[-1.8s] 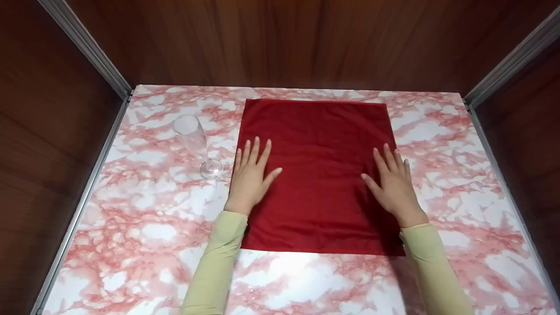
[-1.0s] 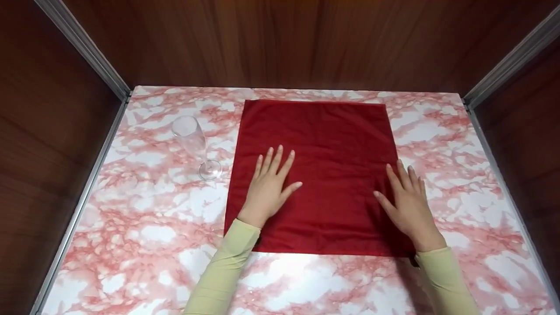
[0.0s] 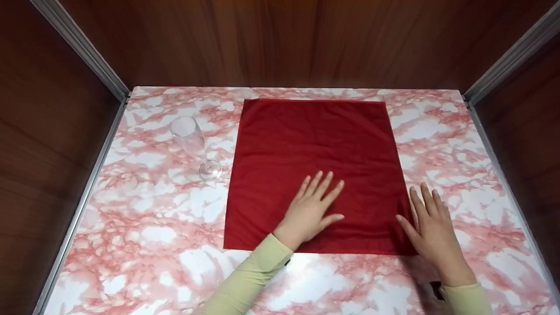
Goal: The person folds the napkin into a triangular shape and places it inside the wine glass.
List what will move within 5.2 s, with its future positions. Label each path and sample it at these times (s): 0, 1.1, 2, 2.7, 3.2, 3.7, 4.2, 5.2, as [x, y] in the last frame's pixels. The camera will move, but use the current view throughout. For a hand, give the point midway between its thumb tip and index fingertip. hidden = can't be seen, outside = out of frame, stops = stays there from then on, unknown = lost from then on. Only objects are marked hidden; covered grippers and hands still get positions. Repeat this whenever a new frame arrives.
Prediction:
left hand: [347, 197] [387, 231] unknown
right hand: [408, 201] [405, 222] [401, 231] [399, 238] [397, 237] [401, 237] [404, 238] [408, 235]

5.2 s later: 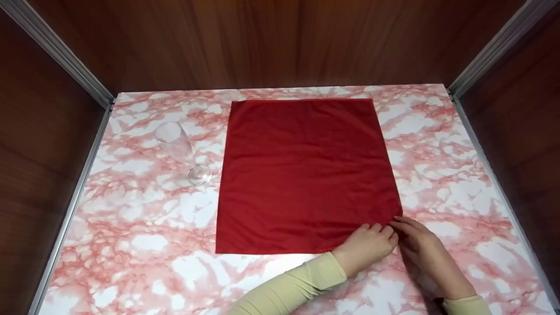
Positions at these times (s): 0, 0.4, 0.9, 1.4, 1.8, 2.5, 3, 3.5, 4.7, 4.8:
red satin napkin: [307, 172] [307, 173] [307, 173] [307, 173] [307, 173] [307, 173] [305, 171] [301, 173] [295, 170] [295, 170]
left hand: [394, 236] [394, 234] [392, 231] [390, 223] [384, 219] [372, 208] [356, 196] [338, 194] [297, 167] [294, 163]
right hand: [399, 230] [403, 227] [407, 219] [411, 214] [408, 209] [393, 193] [390, 185] [388, 191] [338, 155] [335, 152]

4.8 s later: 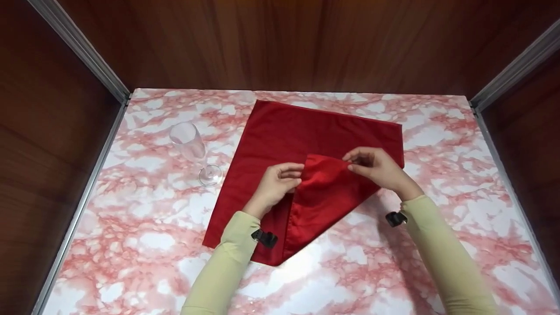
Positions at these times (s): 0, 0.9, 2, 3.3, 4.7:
red satin napkin: [306, 177] [301, 172] [298, 160] [304, 170] [297, 165]
left hand: [307, 171] [286, 146] [269, 122] [277, 130] [272, 109]
right hand: [350, 162] [332, 136] [328, 124] [347, 149] [313, 114]

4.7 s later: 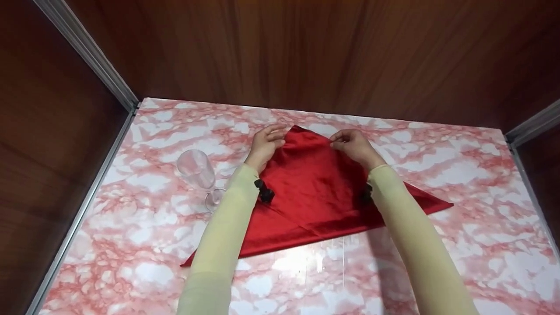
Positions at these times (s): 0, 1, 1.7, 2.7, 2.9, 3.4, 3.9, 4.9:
red satin napkin: [312, 194] [310, 196] [310, 196] [311, 195] [311, 194] [318, 202] [339, 208] [341, 208]
left hand: [289, 131] [281, 139] [280, 142] [277, 150] [272, 156] [272, 166] [298, 162] [288, 177]
right hand: [334, 140] [332, 142] [336, 143] [352, 151] [359, 154] [369, 163] [397, 178] [389, 201]

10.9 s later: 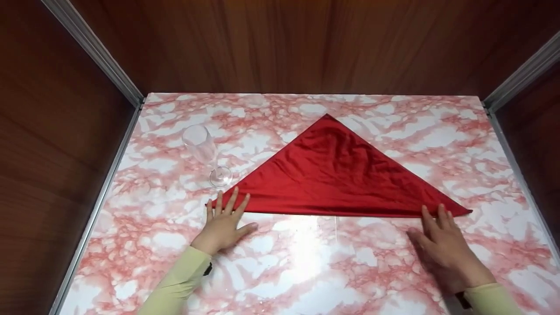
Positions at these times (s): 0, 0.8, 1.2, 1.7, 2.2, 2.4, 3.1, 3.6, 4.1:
left hand: [258, 206] [253, 204] [274, 194] unknown
right hand: [422, 214] [434, 214] [401, 215] [344, 209] [302, 206] [302, 201] [304, 203] [308, 202] [318, 201]

